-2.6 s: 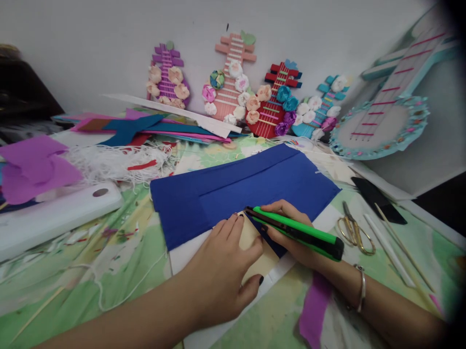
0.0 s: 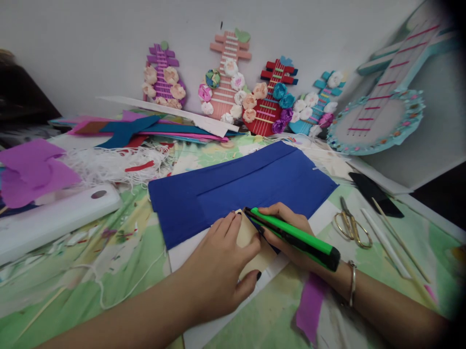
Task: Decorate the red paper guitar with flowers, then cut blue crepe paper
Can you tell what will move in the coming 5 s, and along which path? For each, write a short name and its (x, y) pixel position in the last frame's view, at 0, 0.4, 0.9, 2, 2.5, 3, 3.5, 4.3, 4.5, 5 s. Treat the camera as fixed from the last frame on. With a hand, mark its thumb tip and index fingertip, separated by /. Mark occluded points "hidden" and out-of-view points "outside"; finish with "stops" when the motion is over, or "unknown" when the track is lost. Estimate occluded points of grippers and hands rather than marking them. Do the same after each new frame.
green utility knife: (292, 237) (295, 238) (297, 239) (302, 241) (304, 242) (307, 243) (312, 245) (318, 249) (317, 249) (319, 253)
left hand: (254, 273)/(259, 240) (255, 273)/(260, 239) (256, 274)/(259, 239) (257, 274)/(258, 236) (258, 273)/(250, 228) (260, 272)/(250, 228) (259, 269)/(250, 227) (258, 269)/(250, 227) (258, 269)/(250, 227) (256, 269)/(254, 232)
right hand: (264, 229)/(260, 217) (267, 229)/(262, 219) (269, 230)/(263, 219) (271, 231)/(267, 222) (274, 232)/(270, 224) (277, 235)/(271, 226) (278, 236)/(274, 228) (281, 241)/(279, 234) (282, 242)/(280, 235) (285, 244)/(282, 238)

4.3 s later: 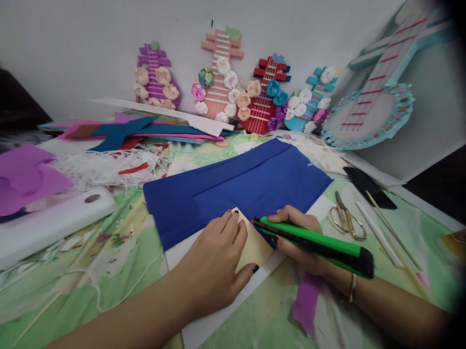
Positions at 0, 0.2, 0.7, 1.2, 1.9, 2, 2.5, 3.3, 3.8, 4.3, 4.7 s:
green utility knife: (312, 243) (311, 243) (313, 246) (314, 249) (315, 264) (316, 264) (312, 262) (320, 268) (323, 272) stops
right hand: (276, 237)/(274, 230) (277, 237)/(276, 231) (280, 240)/(277, 234) (281, 243)/(278, 235) (286, 250)/(280, 239) (285, 249)/(281, 238) (279, 250)/(276, 234) (287, 251)/(282, 241) (288, 256)/(282, 243) unknown

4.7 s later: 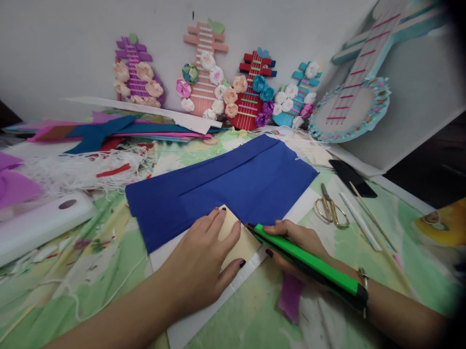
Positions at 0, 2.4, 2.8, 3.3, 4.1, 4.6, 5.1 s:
green utility knife: (304, 262) (316, 268) (318, 273) (321, 276) (333, 284) (334, 285) (341, 290)
left hand: (240, 258)/(241, 225) (239, 258)/(247, 227) (240, 257)/(247, 227) (239, 258)/(247, 228) (238, 256)/(253, 231) stops
right hand: (274, 249)/(264, 235) (279, 248)/(274, 243) (283, 252)/(275, 245) (284, 252)/(276, 245) (288, 256)/(281, 249) (283, 258)/(281, 253) (289, 262)/(288, 262)

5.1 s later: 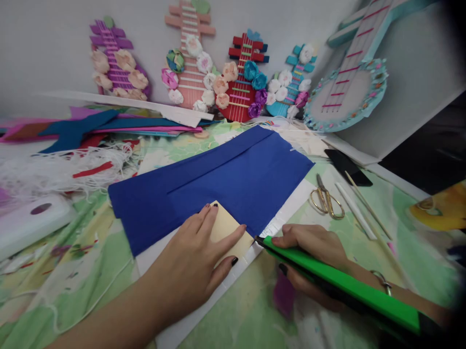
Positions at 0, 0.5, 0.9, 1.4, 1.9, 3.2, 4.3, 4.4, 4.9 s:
green utility knife: (335, 284) (340, 280) (330, 191) (216, 167) (218, 175) (219, 183) stops
left hand: (229, 254)/(244, 226) (230, 253)/(245, 227) (230, 256)/(244, 227) (236, 262)/(231, 220) (229, 253)/(226, 221) (239, 269)/(225, 221) stops
right hand: (282, 257)/(281, 257) (290, 252)/(284, 250) (283, 184)/(279, 169) (203, 171)/(189, 164) (201, 185)/(196, 187) (195, 200)/(203, 200) stops

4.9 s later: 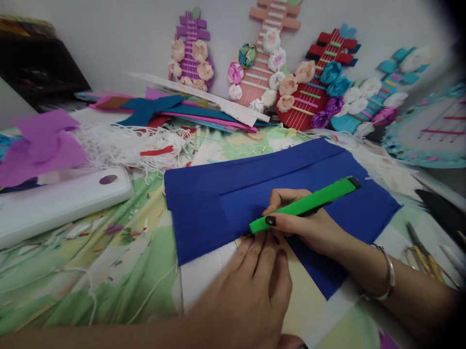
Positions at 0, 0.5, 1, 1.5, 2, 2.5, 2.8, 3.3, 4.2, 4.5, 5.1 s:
green utility knife: (303, 206) (305, 201) (304, 202) (309, 203) (313, 202) (316, 200) (319, 199) (322, 198) (330, 190) (330, 190) (308, 204)
left hand: (299, 336)/(285, 252) (302, 339)/(285, 254) (304, 344)/(286, 255) (303, 341)/(286, 254) (304, 343)/(286, 255) (305, 342)/(285, 255) (301, 337)/(285, 253) (303, 342)/(285, 254) (304, 342)/(285, 254) (302, 341)/(285, 254) (301, 339)/(286, 254)
right hand: (265, 220)/(273, 222) (269, 211)/(278, 217) (268, 212)/(278, 219) (270, 213)/(281, 218) (273, 211)/(283, 218) (278, 209)/(286, 216) (281, 209)/(289, 213) (284, 206)/(291, 211) (295, 201)/(303, 206) (297, 201)/(305, 205) (275, 221)/(269, 214)

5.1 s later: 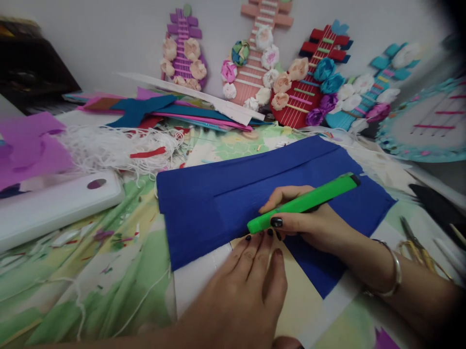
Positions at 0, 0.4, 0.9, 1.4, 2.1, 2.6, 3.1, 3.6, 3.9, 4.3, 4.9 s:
green utility knife: (301, 204) (293, 207) (295, 203) (298, 200) (304, 197) (311, 193) (312, 190) (316, 188) (318, 187) stops
right hand: (269, 221)/(263, 214) (261, 225)/(257, 218) (264, 219)/(261, 215) (266, 213)/(265, 214) (273, 208)/(274, 211) (279, 204)/(280, 207) (283, 202)/(284, 205) (288, 199)/(292, 203) (290, 198)/(293, 202) (293, 197)/(299, 201) (294, 195)/(300, 201)

